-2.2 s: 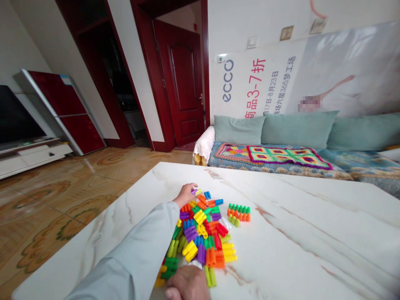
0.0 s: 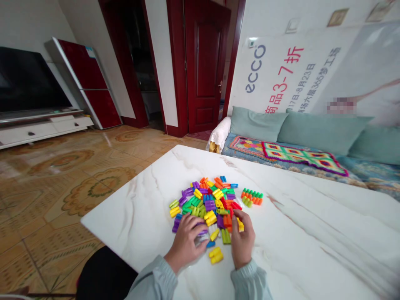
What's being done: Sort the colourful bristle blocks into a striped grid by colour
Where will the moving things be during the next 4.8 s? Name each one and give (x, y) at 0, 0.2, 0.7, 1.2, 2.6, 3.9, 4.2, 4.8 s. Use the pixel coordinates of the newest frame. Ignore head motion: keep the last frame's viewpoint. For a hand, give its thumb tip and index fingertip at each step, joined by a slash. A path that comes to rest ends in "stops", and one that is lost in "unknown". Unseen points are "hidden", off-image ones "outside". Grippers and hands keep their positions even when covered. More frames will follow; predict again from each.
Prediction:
purple block: (202, 236) (200, 233) (192, 232) (193, 231) (193, 231) (191, 229) stops
yellow block: (240, 225) (241, 222) (240, 222) (239, 226) (237, 240) stops
left hand: (207, 240)/(210, 231) (203, 234)/(207, 231) (198, 226)/(200, 227) (199, 226)/(201, 226) (198, 225)/(200, 226) (194, 224)/(196, 228) (193, 224)/(196, 224) (193, 223)/(197, 220)
right hand: (236, 218)/(234, 213) (240, 229)/(238, 225) (227, 243)/(222, 238) (227, 236)/(231, 223) (250, 204)/(251, 201) (197, 214)/(196, 212) (198, 216)/(198, 215) (208, 215)/(206, 213)

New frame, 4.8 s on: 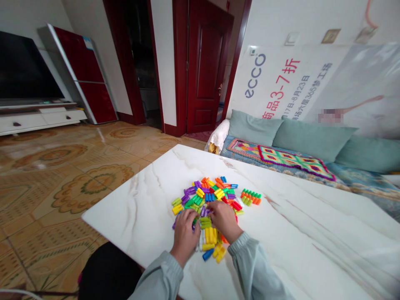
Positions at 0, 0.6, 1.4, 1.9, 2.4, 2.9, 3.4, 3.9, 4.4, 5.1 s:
lime green block: (206, 222) (202, 220) (253, 225) (257, 228) (258, 226) (261, 223) (258, 207) stops
left hand: (197, 220)/(200, 217) (196, 221)/(200, 212) (195, 221)/(199, 214) (196, 221)/(199, 214) (196, 220)/(199, 214) (195, 221)/(199, 215) (195, 221)/(199, 214) (196, 221)/(199, 215) (197, 222)/(199, 219) (191, 204)/(198, 202)
right hand: (211, 213)/(209, 211) (208, 219)/(206, 217) (255, 222)/(252, 218) (253, 228)/(265, 222) (261, 230)/(258, 220) (258, 220)/(266, 220) (258, 206)/(261, 204) (257, 205)/(260, 204) (239, 219)/(242, 214) (235, 220)/(237, 216)

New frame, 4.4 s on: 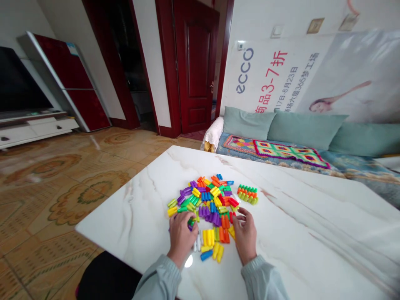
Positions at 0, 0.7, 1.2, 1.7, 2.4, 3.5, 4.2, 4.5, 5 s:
purple block: hidden hidden hidden (201, 193) (200, 215) (216, 209) (240, 211) (251, 208) (240, 201)
left hand: (193, 222)/(196, 218) (187, 205)/(193, 202) (197, 198)/(207, 188) (199, 195)/(207, 194) (201, 222)/(208, 212) (217, 211)/(213, 206) (225, 247)/(228, 222) (220, 249)/(225, 230) (219, 245)/(225, 231)
right hand: (235, 215)/(239, 210) (232, 216)/(234, 212) (232, 217)/(234, 212) (233, 218)/(233, 212) (233, 217)/(233, 212) (229, 218)/(229, 212) (239, 216)/(238, 214) (252, 208)/(250, 207) (242, 203)/(240, 200)

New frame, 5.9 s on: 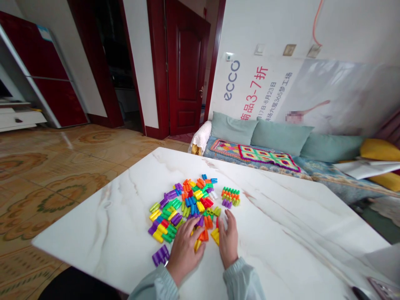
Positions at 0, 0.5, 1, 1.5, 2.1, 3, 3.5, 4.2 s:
purple block: hidden hidden (190, 218) (190, 218) (190, 218) (193, 217) (198, 225) (198, 224)
left hand: (200, 240)/(206, 229) (200, 238)/(204, 225) (182, 212)/(188, 205) (186, 212)/(190, 203) (183, 204)/(186, 205) (196, 221)/(198, 209) (196, 230)/(206, 216) (196, 231)/(204, 214)
right hand: (221, 217)/(224, 210) (208, 221)/(209, 212) (214, 220)/(213, 217) (214, 220)/(213, 218) (214, 220)/(212, 219) (214, 220)/(212, 219) (203, 227)/(204, 216) (204, 227)/(204, 217)

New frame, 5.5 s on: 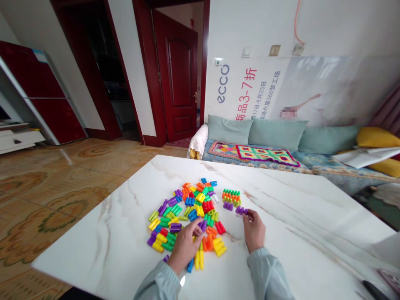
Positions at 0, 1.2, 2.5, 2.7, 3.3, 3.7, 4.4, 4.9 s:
purple block: (202, 226) (199, 226) (207, 240) (208, 236) (196, 232) (196, 232) hidden hidden
green block: hidden hidden hidden hidden (177, 211) (180, 209) (208, 229) (233, 215)
left hand: (199, 236)/(203, 220) (196, 227)/(201, 218) (202, 233)/(211, 236) (199, 228)/(206, 227) (178, 214)/(179, 205) (177, 213)/(181, 204) (205, 231)/(203, 226) (203, 237)/(207, 239)
right hand: (244, 213)/(244, 212) (218, 232)/(216, 228) (209, 238)/(208, 229) (211, 235)/(210, 228) (215, 232)/(213, 225) (214, 233)/(212, 226) (212, 235)/(211, 229) (235, 218)/(236, 216)

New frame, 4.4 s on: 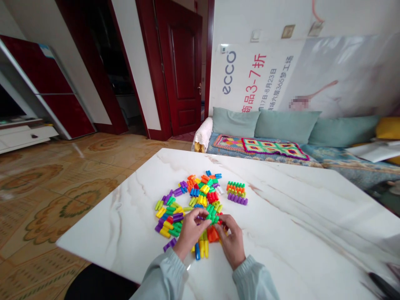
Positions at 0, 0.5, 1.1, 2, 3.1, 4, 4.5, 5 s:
green block: (213, 218) (237, 206) (231, 203) stops
green block: (211, 209) (211, 209) (211, 209) (207, 211) (209, 222) (245, 207) stops
left hand: (209, 220)/(208, 215) (208, 226)/(211, 228) (207, 225)/(211, 228) (200, 220)/(205, 213) (201, 222)/(209, 213) (203, 222)/(209, 219) stops
right hand: (216, 223)/(216, 218) (239, 209)/(240, 207) (236, 205)/(236, 203) (211, 214)/(208, 210) (208, 224)/(205, 219) (248, 210)/(248, 206) (244, 209)/(244, 208) (218, 213)/(216, 211)

